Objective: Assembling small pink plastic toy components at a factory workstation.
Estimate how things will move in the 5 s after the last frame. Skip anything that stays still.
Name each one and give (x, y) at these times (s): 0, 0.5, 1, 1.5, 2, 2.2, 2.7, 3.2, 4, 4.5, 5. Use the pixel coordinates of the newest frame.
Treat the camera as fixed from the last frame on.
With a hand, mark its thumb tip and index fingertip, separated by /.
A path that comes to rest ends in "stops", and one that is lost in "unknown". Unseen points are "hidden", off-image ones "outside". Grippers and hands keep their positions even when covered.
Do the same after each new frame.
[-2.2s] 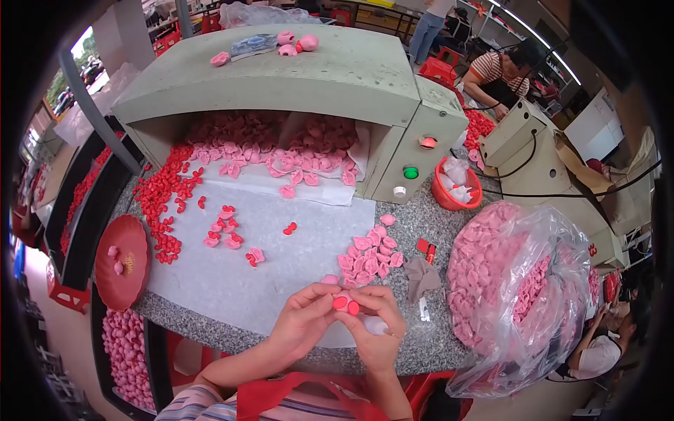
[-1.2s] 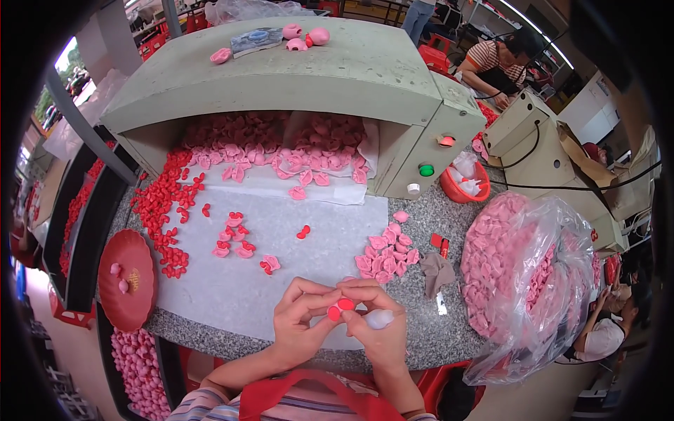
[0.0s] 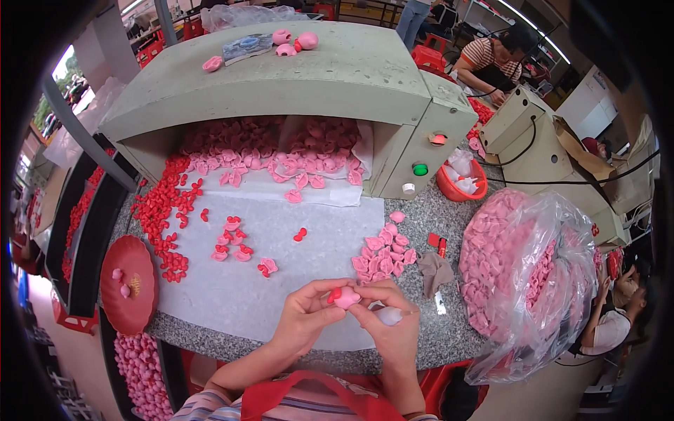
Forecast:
pink toy body with red feet: (344, 298) (340, 303) (343, 302) (349, 304) (345, 305) (345, 304) (354, 293) (344, 293) (336, 310) (337, 307) (341, 305)
translucent white glue bottle: (389, 316) (385, 317) (387, 316) (388, 313) (382, 311) (380, 308) (395, 311) (382, 318) (374, 333) (373, 332) (452, 241)
left hand: (343, 316)/(344, 281) (345, 316)/(342, 292) (349, 313)/(344, 289) (351, 312)/(347, 291) (350, 311)/(343, 297) (349, 309)/(345, 293) (341, 292)/(350, 275) (321, 282)/(347, 282) (333, 313)/(335, 301) (330, 307)/(340, 291) (324, 291)/(351, 284)
right hand: (353, 308)/(357, 289) (351, 307)/(354, 298) (354, 305)/(360, 279) (355, 310)/(351, 280) (350, 309)/(344, 283) (347, 305)/(343, 280) (358, 305)/(368, 283) (349, 312)/(359, 285) (336, 323)/(348, 303) (334, 322)/(346, 304) (443, 238)/(452, 232)

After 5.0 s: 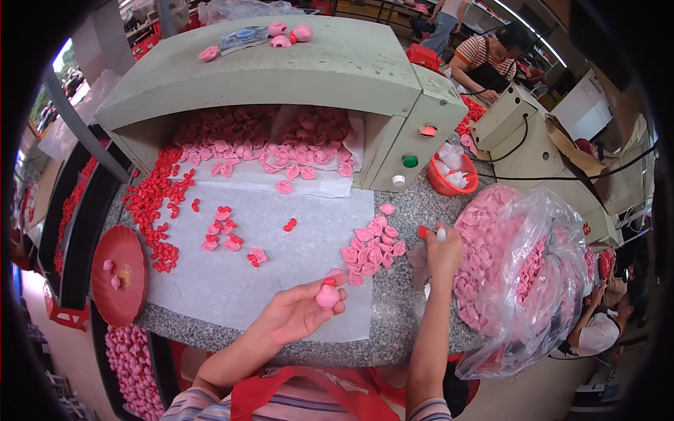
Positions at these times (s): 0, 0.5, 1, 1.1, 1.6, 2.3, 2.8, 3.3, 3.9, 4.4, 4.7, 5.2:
pink toy body with red feet: (327, 295) (329, 297) (335, 310) (333, 305) (330, 294) (331, 322) (331, 305) (330, 296) (287, 302) (112, 263) stops
translucent white glue bottle: (440, 235) (425, 253) (381, 292) (404, 281) (366, 312) (401, 281) (424, 274) (378, 305) (335, 310) (280, 279) (395, 253) (431, 259)
small red and dark sandpaper square: (423, 232) (393, 252) (347, 302) (367, 287) (371, 280) (375, 272) (398, 265) (271, 271) (271, 271) (271, 271) (335, 257) (433, 231)
pink toy half with red feet: (257, 257) (257, 257) (257, 257) (257, 257) (257, 257) (257, 257) (257, 257) (257, 257) (257, 257) (257, 257) (260, 252) (281, 266)
left hand: (311, 281)/(338, 275) (317, 289)/(342, 277) (328, 307)/(345, 295) (326, 300)/(345, 289) (321, 297)/(336, 281) (324, 318)/(345, 298) (322, 301)/(342, 284) (317, 289)/(338, 282) (300, 319)/(291, 292) (171, 247)/(157, 234) (261, 248)/(261, 238) (275, 255)/(282, 253)
right hand: (431, 232)/(440, 226) (395, 249)/(400, 247) (348, 290)/(356, 285) (366, 278)/(371, 275) (329, 306)/(335, 299) (378, 266)/(382, 265) (403, 257)/(409, 253) (336, 310)/(339, 290) (306, 310)/(307, 298) (275, 282)/(280, 269) (383, 248)/(393, 239) (424, 258)/(433, 250)

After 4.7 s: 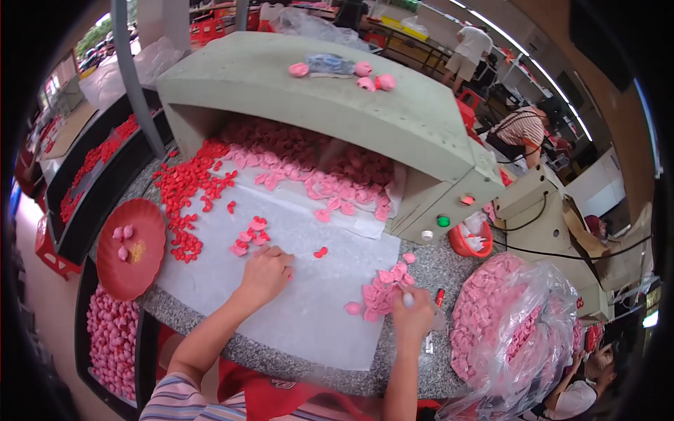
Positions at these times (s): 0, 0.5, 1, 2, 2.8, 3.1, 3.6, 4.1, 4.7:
translucent white glue bottle: (408, 299) (435, 309) (409, 328) (373, 369) (375, 369) (374, 369) (375, 367) (379, 366) (385, 363)
small red and dark sandpaper square: (354, 292) (443, 286) stops
pink toy half with red feet: (286, 272) (307, 290) (356, 313) (349, 320) (350, 321) (351, 322) (350, 323) (345, 323) (350, 322)
left hand: (287, 268)/(289, 258) (303, 279)/(309, 278) (343, 308)/(357, 294) (331, 307)/(352, 302) (332, 309)/(355, 304) (334, 309)/(356, 305) (333, 311)/(354, 306) (330, 316)/(346, 304) (333, 312)/(353, 303)
right hand: (397, 293)/(408, 286) (429, 307)/(438, 302) (394, 332)/(414, 314) (359, 361)/(372, 348) (362, 362)/(373, 348) (360, 362)/(372, 348) (363, 360)/(374, 348) (364, 353)/(378, 342) (374, 356)/(383, 344)

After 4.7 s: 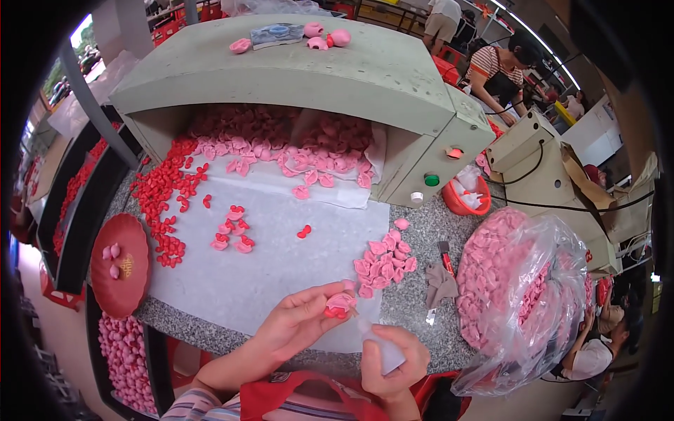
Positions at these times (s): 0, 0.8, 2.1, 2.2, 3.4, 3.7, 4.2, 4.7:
translucent white glue bottle: (382, 349) (388, 351) (379, 352) (379, 353) (368, 359) stops
pink toy half with red feet: (340, 305) (334, 301) (329, 298) (329, 298) (331, 296) (332, 297) stops
left hand: (320, 296)/(342, 283) (314, 295)/(331, 278) (307, 290)/(325, 275) (308, 290)/(325, 275) (308, 289)/(326, 275) (310, 288)/(329, 276) (314, 292)/(334, 280) (315, 293)/(334, 281)
right hand: (371, 342)/(378, 328) (372, 340)/(386, 327) (363, 342)/(374, 327) (362, 341)/(375, 328) (352, 349)/(364, 336) stops

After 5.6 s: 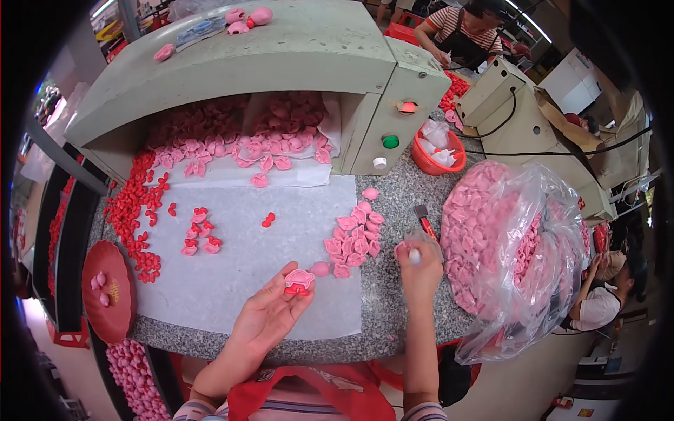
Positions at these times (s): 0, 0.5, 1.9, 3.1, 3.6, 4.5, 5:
translucent white glue bottle: (415, 256) (391, 293) (365, 345) (368, 323) (373, 308) (346, 328) (340, 337)
pink toy half with red feet: (299, 281) (318, 287) (330, 310) (327, 316) (322, 313) (307, 308) (300, 314)
pink plastic half shell: (400, 250) (381, 283) (333, 305) (325, 311) (318, 310) (297, 305) (290, 309)
left hand: (282, 277)/(296, 263) (298, 279)/(318, 269) (322, 314)/(334, 291) (323, 330)/(324, 297) (323, 321)/(313, 297) (301, 322)/(315, 290) (301, 328)/(303, 302)
right hand: (403, 252)/(407, 243) (388, 287)/(386, 275) (334, 315)/(342, 310) (327, 329)/(334, 305) (325, 315)/(331, 303) (310, 321)/(322, 304) (307, 324)/(313, 307)

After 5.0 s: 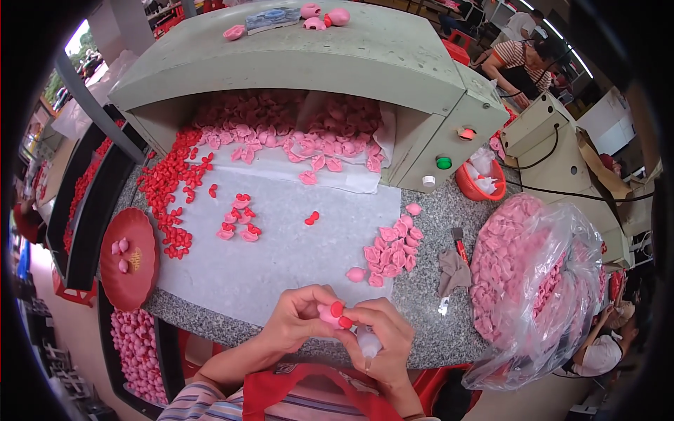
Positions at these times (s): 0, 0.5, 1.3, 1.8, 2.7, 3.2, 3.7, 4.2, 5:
translucent white glue bottle: (369, 343) (384, 311) (370, 333) (367, 343) (373, 339) (373, 341) (402, 309) (390, 309) (382, 333)
pink toy half with red feet: (334, 316) (349, 296) (348, 322) (344, 325) (351, 322) (352, 325) (369, 285) (353, 296) (347, 326)
pink plastic half shell: (327, 310) (346, 288) (347, 313) (341, 319) (352, 314) (352, 318) (368, 279) (350, 291) (346, 319)
left hand: (332, 330)/(339, 305) (337, 288)/(350, 271) (351, 339)/(362, 302) (351, 338)/(355, 313) (355, 330)/(363, 305) (355, 330)/(362, 310) (369, 296)/(375, 272) (352, 311)/(342, 280) (337, 328)/(348, 307)
right hand: (338, 327)/(349, 311) (352, 306)/(356, 282) (324, 350)/(354, 278) (321, 346)/(340, 293) (325, 342)/(350, 283) (330, 337)/(347, 292) (358, 299)/(374, 263) (361, 299)/(359, 274) (346, 328)/(348, 295)

